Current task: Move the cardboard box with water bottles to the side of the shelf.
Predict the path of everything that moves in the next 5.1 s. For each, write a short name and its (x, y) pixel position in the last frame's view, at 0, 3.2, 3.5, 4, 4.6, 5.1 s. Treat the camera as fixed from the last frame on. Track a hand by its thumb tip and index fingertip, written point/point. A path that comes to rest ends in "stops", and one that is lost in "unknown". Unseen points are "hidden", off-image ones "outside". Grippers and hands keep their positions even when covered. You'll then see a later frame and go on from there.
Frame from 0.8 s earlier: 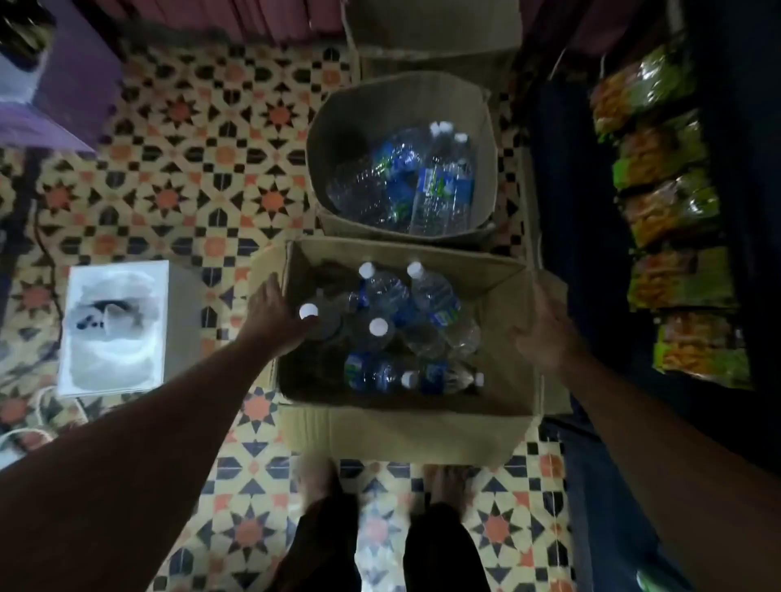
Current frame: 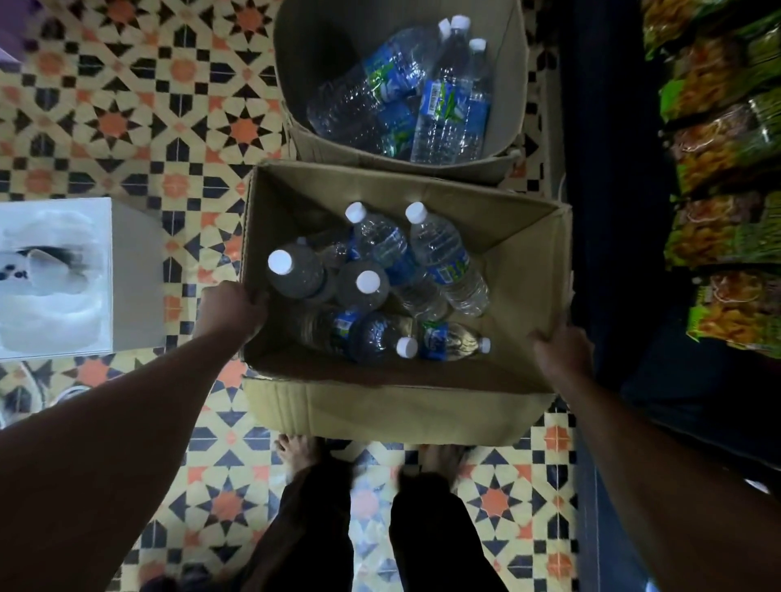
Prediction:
rectangular cardboard box: (406, 297) outside outside outside outside outside
blue-label water bottle: (449, 261) outside outside outside outside outside
blue-label water bottle: (354, 334) outside outside outside outside outside
blue-label water bottle: (394, 259) outside outside outside outside outside
blue-label water bottle: (362, 286) outside outside outside outside outside
left hand: (263, 293)/(244, 313) outside outside outside outside outside
right hand: (529, 330)/(555, 328) outside outside outside outside outside

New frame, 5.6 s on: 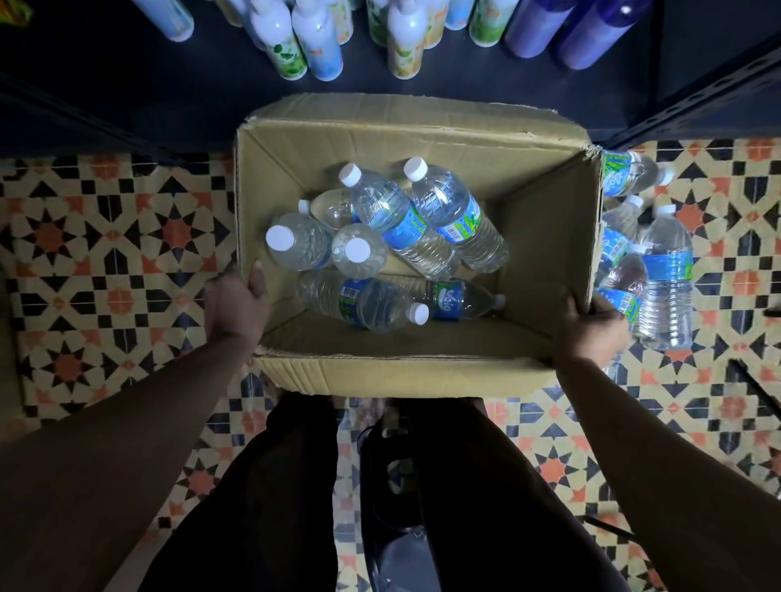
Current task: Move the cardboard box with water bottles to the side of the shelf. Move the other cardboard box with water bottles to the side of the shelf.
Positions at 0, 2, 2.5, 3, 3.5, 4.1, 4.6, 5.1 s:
rectangular cardboard box: (415, 248) (360, 227) stops
blue-label water bottle: (459, 217) (279, 277) hidden hidden hidden hidden hidden hidden
blue-label water bottle: (360, 302) (184, 407) hidden hidden hidden hidden hidden hidden
blue-label water bottle: (400, 223) (211, 292) hidden hidden hidden hidden hidden hidden
blue-label water bottle: (359, 250) (167, 317) hidden hidden hidden hidden hidden hidden
right hand: (565, 294)/(571, 316) outside/(66, 185) outside outside outside outside outside outside

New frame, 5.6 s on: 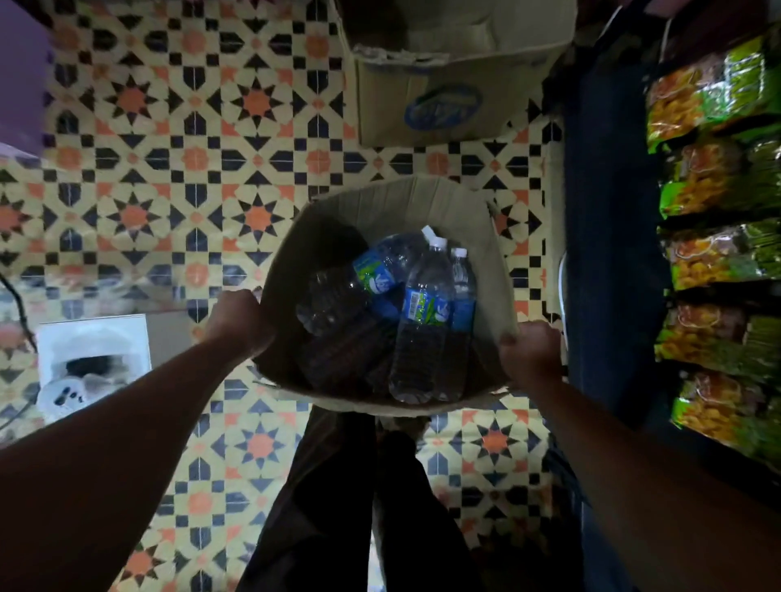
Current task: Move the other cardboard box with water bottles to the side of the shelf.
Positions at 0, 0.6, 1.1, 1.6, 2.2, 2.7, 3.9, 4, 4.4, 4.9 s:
rounded cardboard box: (388, 295) (378, 375) (351, 469) (330, 548) (320, 580) (318, 586) outside outside stops
left hand: (256, 321)/(251, 329) (239, 429)/(234, 428) (221, 523)/(209, 537) outside outside outside outside outside outside outside
right hand: (509, 333)/(516, 342) (500, 442)/(507, 447) (469, 529)/(475, 533) outside outside outside outside outside outside outside

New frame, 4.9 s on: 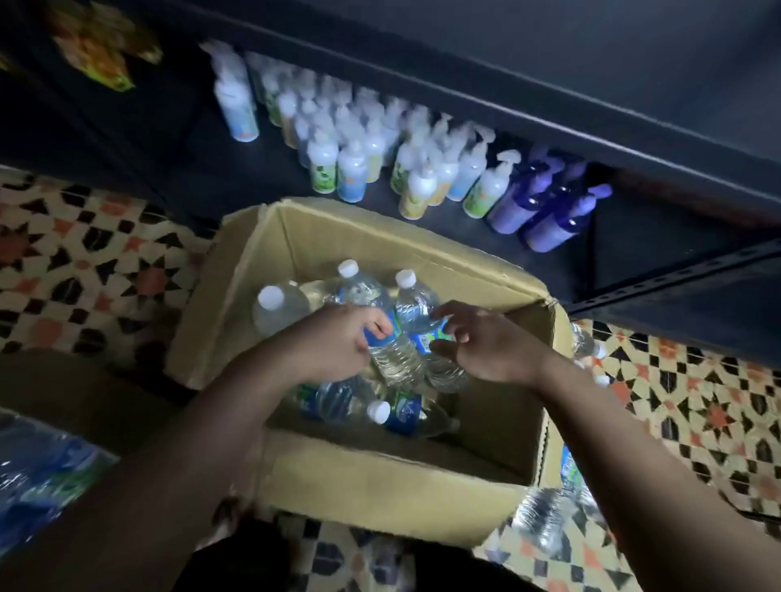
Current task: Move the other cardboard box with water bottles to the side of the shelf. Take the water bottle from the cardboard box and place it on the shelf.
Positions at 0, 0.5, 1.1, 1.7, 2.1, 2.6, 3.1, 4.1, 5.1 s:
blue-label water bottle: (430, 332) (433, 335) (441, 352) (443, 356) (452, 354) (451, 344) (441, 341) (434, 359) (451, 363)
blue-label water bottle: (330, 400) (330, 400) (331, 388) (377, 368) (410, 350) (405, 338) (394, 335) (375, 328) (388, 323)
left hand: (368, 347)/(392, 334) (343, 396)/(392, 383) (352, 423)/(371, 390) (417, 364)/(376, 344) (448, 324)/(420, 303) (439, 344)/(389, 315) (409, 336)/(378, 314) (415, 360)/(351, 313) (426, 356)/(373, 320)
right hand: (430, 341)/(427, 317) (414, 337)/(451, 310) (422, 367)/(453, 331) (422, 373)/(451, 339) (427, 362)/(454, 332) (425, 366)/(462, 329) (429, 365)/(457, 338) (424, 387)/(428, 356) (431, 394)/(453, 361)

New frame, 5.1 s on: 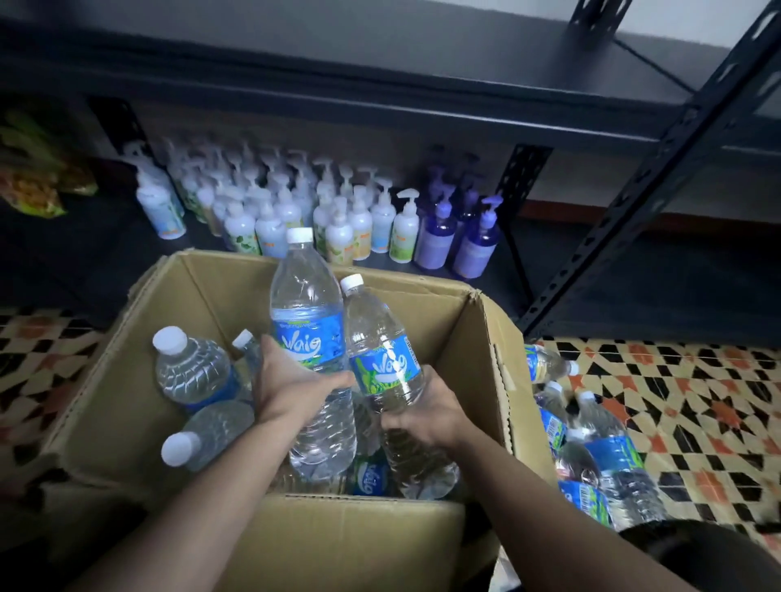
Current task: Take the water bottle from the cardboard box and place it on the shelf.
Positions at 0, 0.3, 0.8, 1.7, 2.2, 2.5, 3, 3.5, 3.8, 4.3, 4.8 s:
blue-label water bottle: (393, 385) (407, 338) (472, 203) (535, 33) outside outside outside outside outside outside outside
blue-label water bottle: (312, 354) (329, 325) (397, 70) outside outside outside outside outside outside outside outside
left hand: (356, 373)/(290, 347) (379, 365)/(303, 323) (495, 139)/(367, 36) outside outside outside outside outside outside outside outside
right hand: (376, 424)/(399, 386) (377, 397)/(419, 350) (461, 181)/(539, 113) outside outside outside outside outside outside outside (526, 38)/(558, 34)

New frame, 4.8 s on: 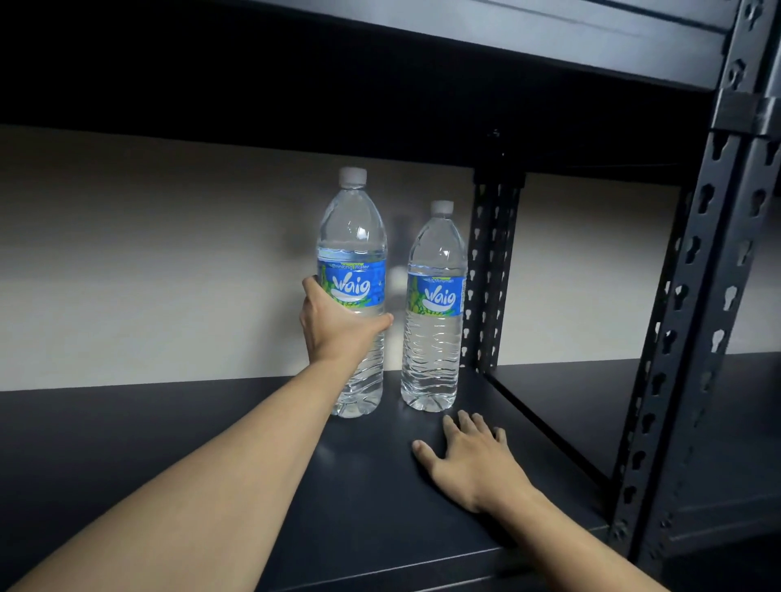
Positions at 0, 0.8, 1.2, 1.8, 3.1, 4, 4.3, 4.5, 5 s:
blue-label water bottle: (353, 294) (350, 308) (348, 308) (347, 307) (313, 454) hidden hidden hidden hidden
left hand: (393, 314)/(334, 289) (383, 383)/(332, 351) (376, 379)/(334, 358) (374, 380)/(330, 356) outside outside outside outside outside
right hand: (416, 439)/(447, 412) (417, 441)/(447, 414) (411, 443)/(445, 417) (411, 443)/(445, 417) outside outside outside outside outside

